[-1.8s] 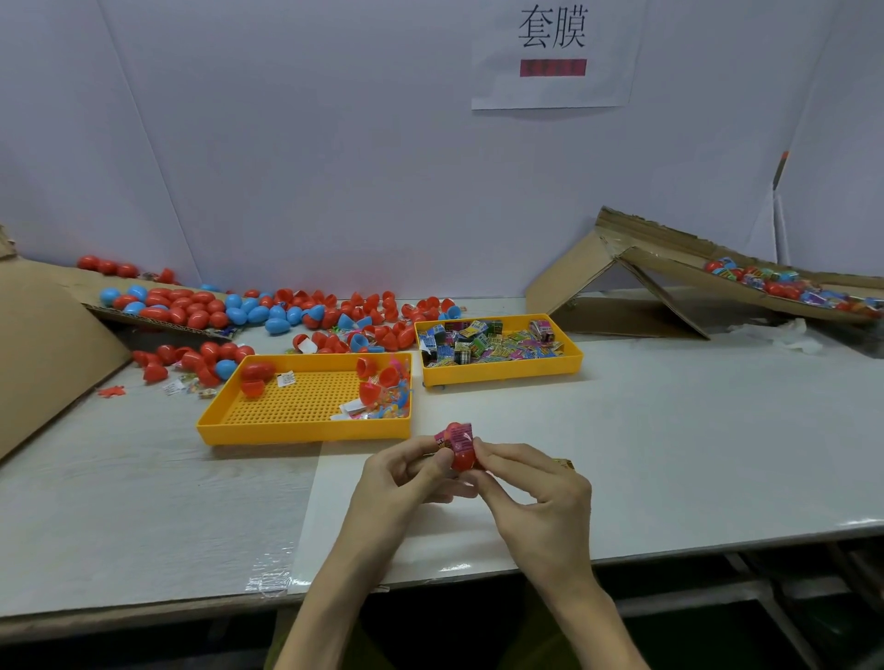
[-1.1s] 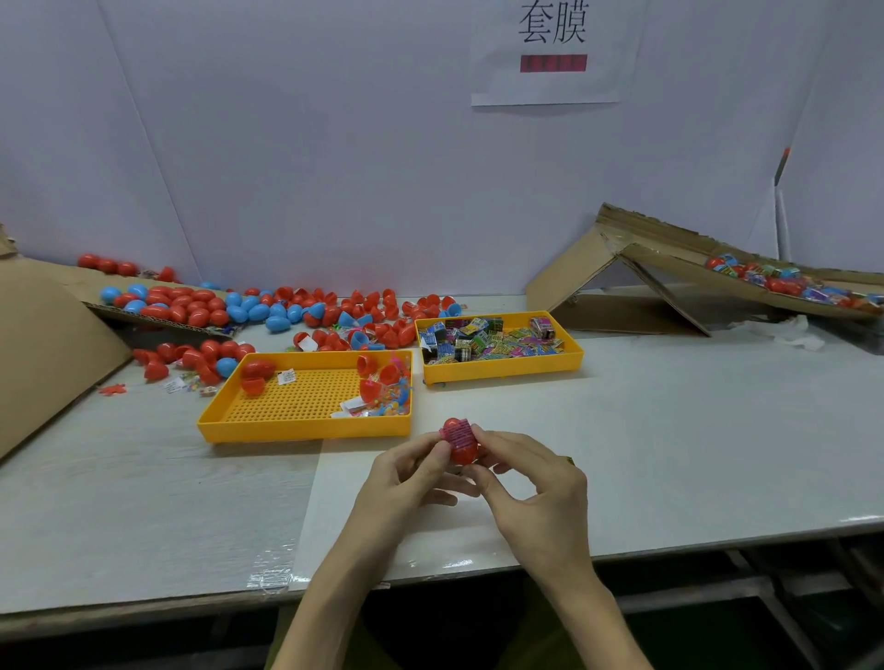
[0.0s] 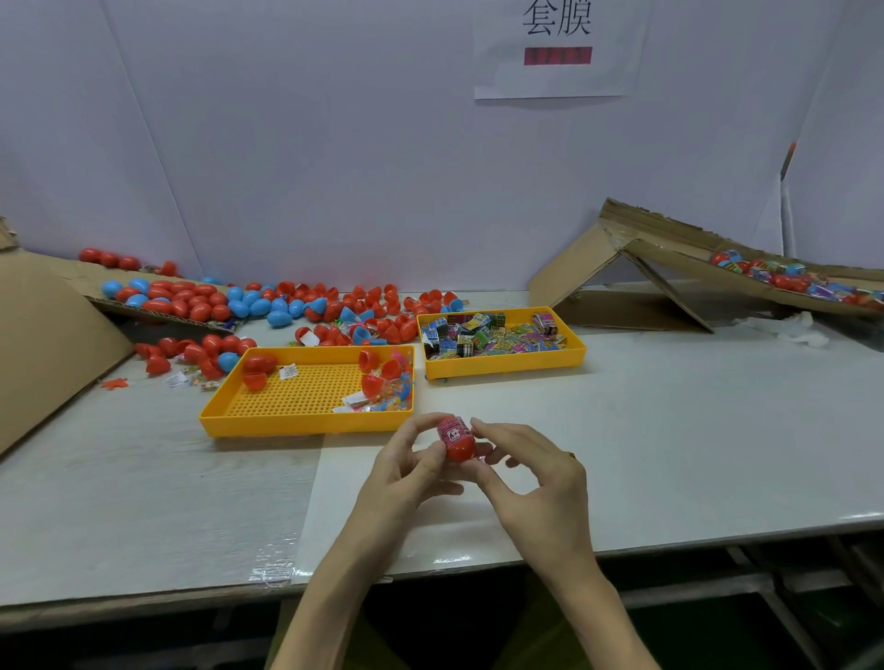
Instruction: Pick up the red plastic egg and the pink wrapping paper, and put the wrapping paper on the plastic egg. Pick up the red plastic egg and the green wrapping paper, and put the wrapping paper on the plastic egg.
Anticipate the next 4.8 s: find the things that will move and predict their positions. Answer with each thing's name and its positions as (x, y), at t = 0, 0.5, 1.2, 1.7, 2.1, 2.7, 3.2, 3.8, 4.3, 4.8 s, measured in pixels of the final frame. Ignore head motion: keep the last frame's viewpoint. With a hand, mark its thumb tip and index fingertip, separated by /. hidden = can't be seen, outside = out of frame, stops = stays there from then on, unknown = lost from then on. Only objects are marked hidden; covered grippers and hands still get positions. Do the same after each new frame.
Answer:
red plastic egg: (457, 441) (458, 444) (457, 446) (456, 447) (457, 447) (461, 445) (508, 412) (630, 226) hidden hidden
pink wrapper sleeve: (454, 434) (457, 435) (457, 439) (456, 440) (452, 436) (458, 438) (511, 419) (630, 224) hidden hidden
left hand: (449, 437)/(456, 415) (457, 441)/(451, 417) (452, 433)/(460, 420) (447, 440)/(457, 418) (445, 445)/(454, 424) (448, 437)/(457, 413) (442, 440)/(430, 414) (457, 475)/(452, 438) (458, 472)/(453, 440) (450, 477)/(450, 458)
right hand: (464, 465)/(470, 420) (465, 466)/(468, 429) (460, 467)/(465, 422) (466, 466)/(467, 431) (458, 463)/(463, 428) (468, 465)/(474, 429) (512, 432)/(517, 406) (557, 260)/(549, 265) (465, 454)/(469, 438) (480, 446)/(471, 436)

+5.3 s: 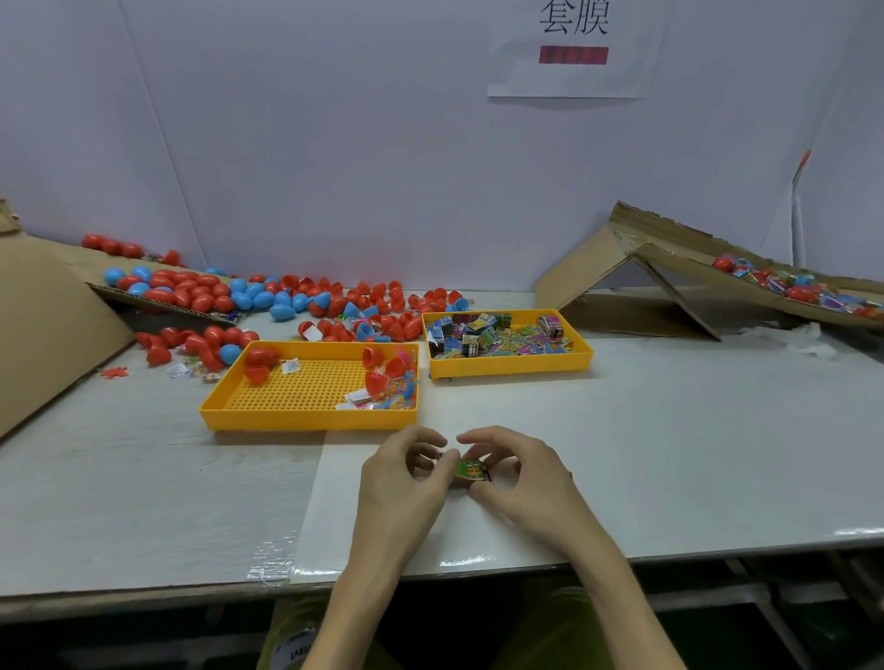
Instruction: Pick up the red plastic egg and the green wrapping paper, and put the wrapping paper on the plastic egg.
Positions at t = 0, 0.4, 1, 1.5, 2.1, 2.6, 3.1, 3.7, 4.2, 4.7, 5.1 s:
green wrapper sleeve: (471, 470) (463, 460) (460, 456) (452, 454) (446, 444) (446, 439) (463, 452) (469, 452) (491, 449) (531, 423) (485, 443)
rubber-banded bundle of wrappers: (470, 472) (461, 461) (456, 452) (449, 452) (441, 446) (445, 445) (459, 453) (465, 459) (471, 470) (471, 473) (460, 484)
left hand: (454, 448)/(451, 443) (457, 450)/(469, 440) (465, 458)/(453, 428) (462, 458)/(453, 434) (442, 448)/(437, 435) (444, 442)/(443, 422) (464, 455)/(460, 437) (474, 460)/(464, 443) (482, 470)/(473, 451) (479, 464)/(476, 452) (479, 455)/(474, 430)
right hand: (473, 485)/(455, 441) (472, 471)/(465, 423) (472, 457)/(473, 455) (469, 458)/(466, 458) (465, 464)/(463, 462) (461, 468)/(458, 468) (470, 453)/(480, 453) (484, 443)/(489, 451) (511, 425)/(511, 437) (553, 411)/(547, 421) (504, 425)/(506, 439)

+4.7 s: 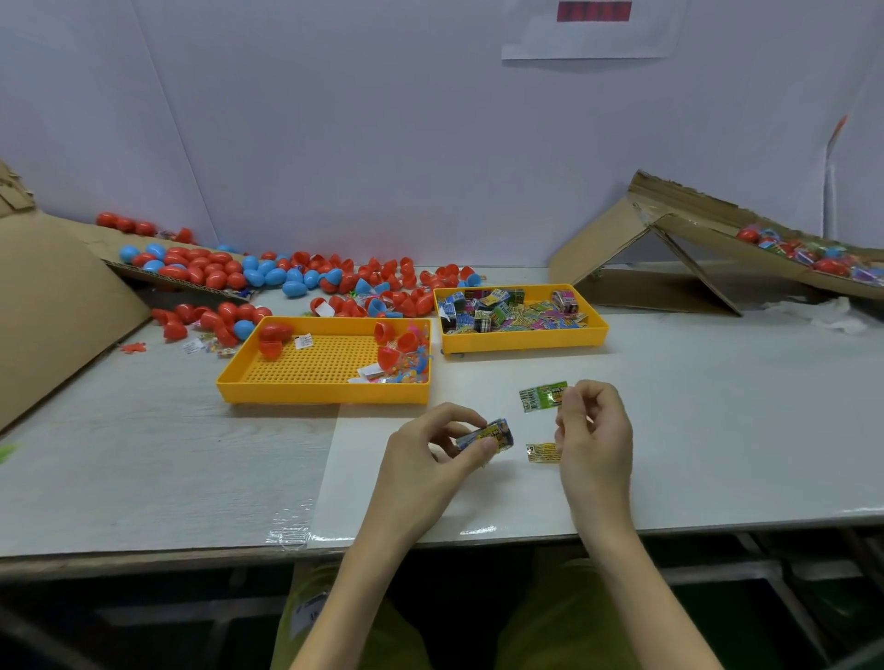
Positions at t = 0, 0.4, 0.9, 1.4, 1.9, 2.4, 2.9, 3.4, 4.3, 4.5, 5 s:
green wrapper sleeve: (544, 397) (498, 415) (481, 417) (486, 422) (487, 416) (479, 423) (479, 425) (490, 432) (488, 439) (489, 435) (497, 425)
left hand: (492, 436)/(489, 424) (492, 427)/(486, 403) (473, 417)/(477, 425) (482, 423)/(482, 435) (499, 434)/(483, 436) (475, 426)/(477, 432) (486, 430)/(479, 437) (479, 429)/(472, 435) (486, 437)/(476, 440) (474, 432)/(471, 435) (303, 318)/(302, 296)
right hand: (567, 384)/(560, 394) (517, 398)/(519, 411) (500, 421)/(495, 415) (492, 434)/(482, 414) (488, 431)/(497, 419) (491, 435)/(493, 432) (479, 436)/(486, 450) (502, 437)/(492, 438) (498, 427)/(481, 429) (501, 426)/(491, 426) (508, 417)/(504, 418)

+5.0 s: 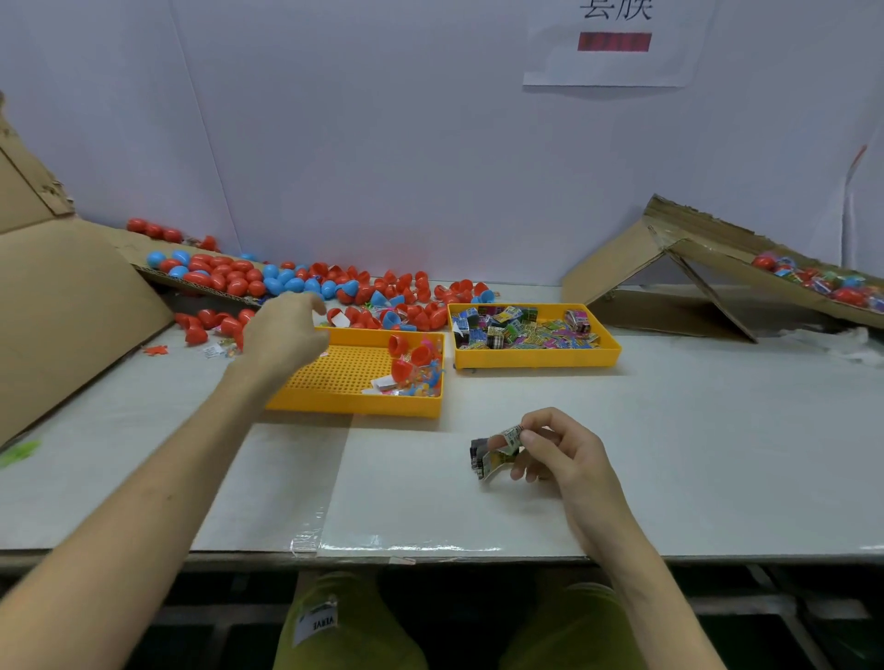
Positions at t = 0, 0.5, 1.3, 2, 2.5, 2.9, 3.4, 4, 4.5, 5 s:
red plastic egg: hidden hidden (485, 428) (496, 433) (493, 439) (496, 438) (494, 437) (494, 439) (499, 446) (503, 450)
green wrapper sleeve: (508, 442) (513, 441) (520, 421) (521, 427) (518, 431) (513, 434) (512, 436) (508, 438) stops
left hand: (321, 329)/(321, 307) (298, 341)/(280, 330) (486, 442)/(478, 405) (478, 425)/(494, 417) (472, 425)/(491, 428) (477, 427)/(493, 411) (493, 446)/(495, 413) (496, 449)/(495, 417) (505, 453)/(507, 423) (511, 462)/(494, 454)
right hand: (520, 435)/(516, 436) (524, 435)/(522, 434) (538, 432)/(522, 416) (536, 438)/(527, 425) (533, 435)/(520, 427) (516, 445)/(520, 436) (523, 446)/(518, 444) (521, 446)/(510, 443) (524, 445)/(522, 438) (517, 441)/(530, 434)

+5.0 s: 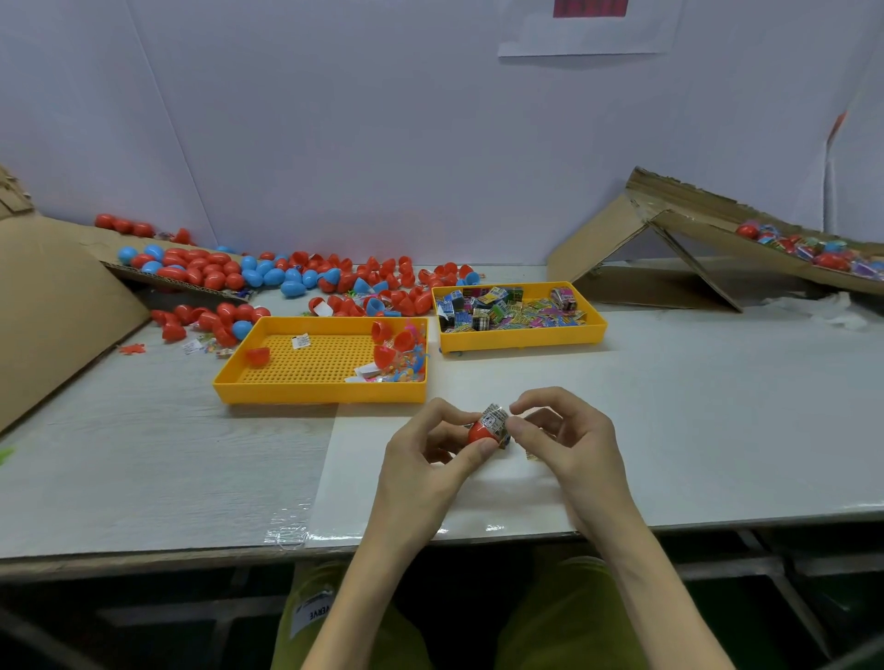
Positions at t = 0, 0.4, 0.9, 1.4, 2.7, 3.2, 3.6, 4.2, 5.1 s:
red plastic egg: (485, 430) (469, 422) (451, 407) (454, 408) (459, 411) (460, 407) (456, 399) (472, 405) (465, 410)
green wrapper sleeve: (493, 423) (479, 411) (456, 393) (455, 392) (456, 397) (457, 396) (458, 399) (461, 406) (460, 411)
left hand: (496, 442)/(479, 435) (477, 424)/(466, 422) (452, 408)/(447, 412) (449, 409)/(450, 410) (447, 398)/(467, 417) (446, 396)/(470, 417) (450, 396)/(472, 412) (455, 413)/(460, 381) (452, 415)/(456, 418)
right hand: (502, 421)/(514, 413) (479, 446)/(486, 415) (455, 426)/(457, 399) (461, 425)/(465, 395) (464, 429)/(472, 406) (462, 430)/(475, 391) (469, 423)/(475, 392) (481, 404)/(478, 375) (475, 417)/(490, 366)

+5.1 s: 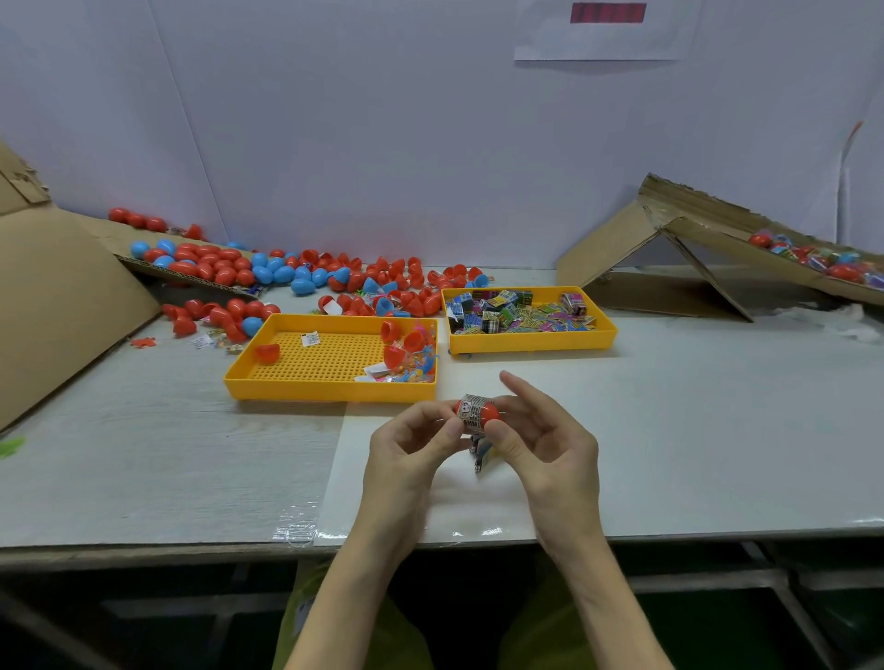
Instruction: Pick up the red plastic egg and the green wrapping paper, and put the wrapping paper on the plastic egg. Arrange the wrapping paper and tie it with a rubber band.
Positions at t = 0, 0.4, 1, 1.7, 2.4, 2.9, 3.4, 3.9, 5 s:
red plastic egg: (478, 413) (483, 415) (562, 383) (655, 216) hidden hidden hidden hidden hidden
green wrapper sleeve: (472, 413) (473, 414) (563, 385) (651, 209) hidden hidden hidden hidden hidden
rubber-banded bundle of wrappers: (482, 453) (482, 453) (493, 442) (477, 416) (470, 406) (489, 411) (486, 414) (471, 427) (479, 421)
left hand: (464, 417)/(468, 420) (467, 419)/(467, 424) (506, 456)/(488, 395) (475, 427)/(472, 400) (478, 433)/(466, 394) (494, 441)/(484, 390) (492, 441)/(487, 413) (467, 443)/(467, 435) (492, 433)/(490, 409)
right hand: (488, 420)/(504, 370) (496, 419)/(489, 392) (570, 402)/(569, 376) (656, 226)/(640, 217) (484, 410)/(487, 390) (493, 419)/(500, 389) (497, 430)/(499, 412) (478, 445)/(479, 428) (490, 439)/(490, 422)

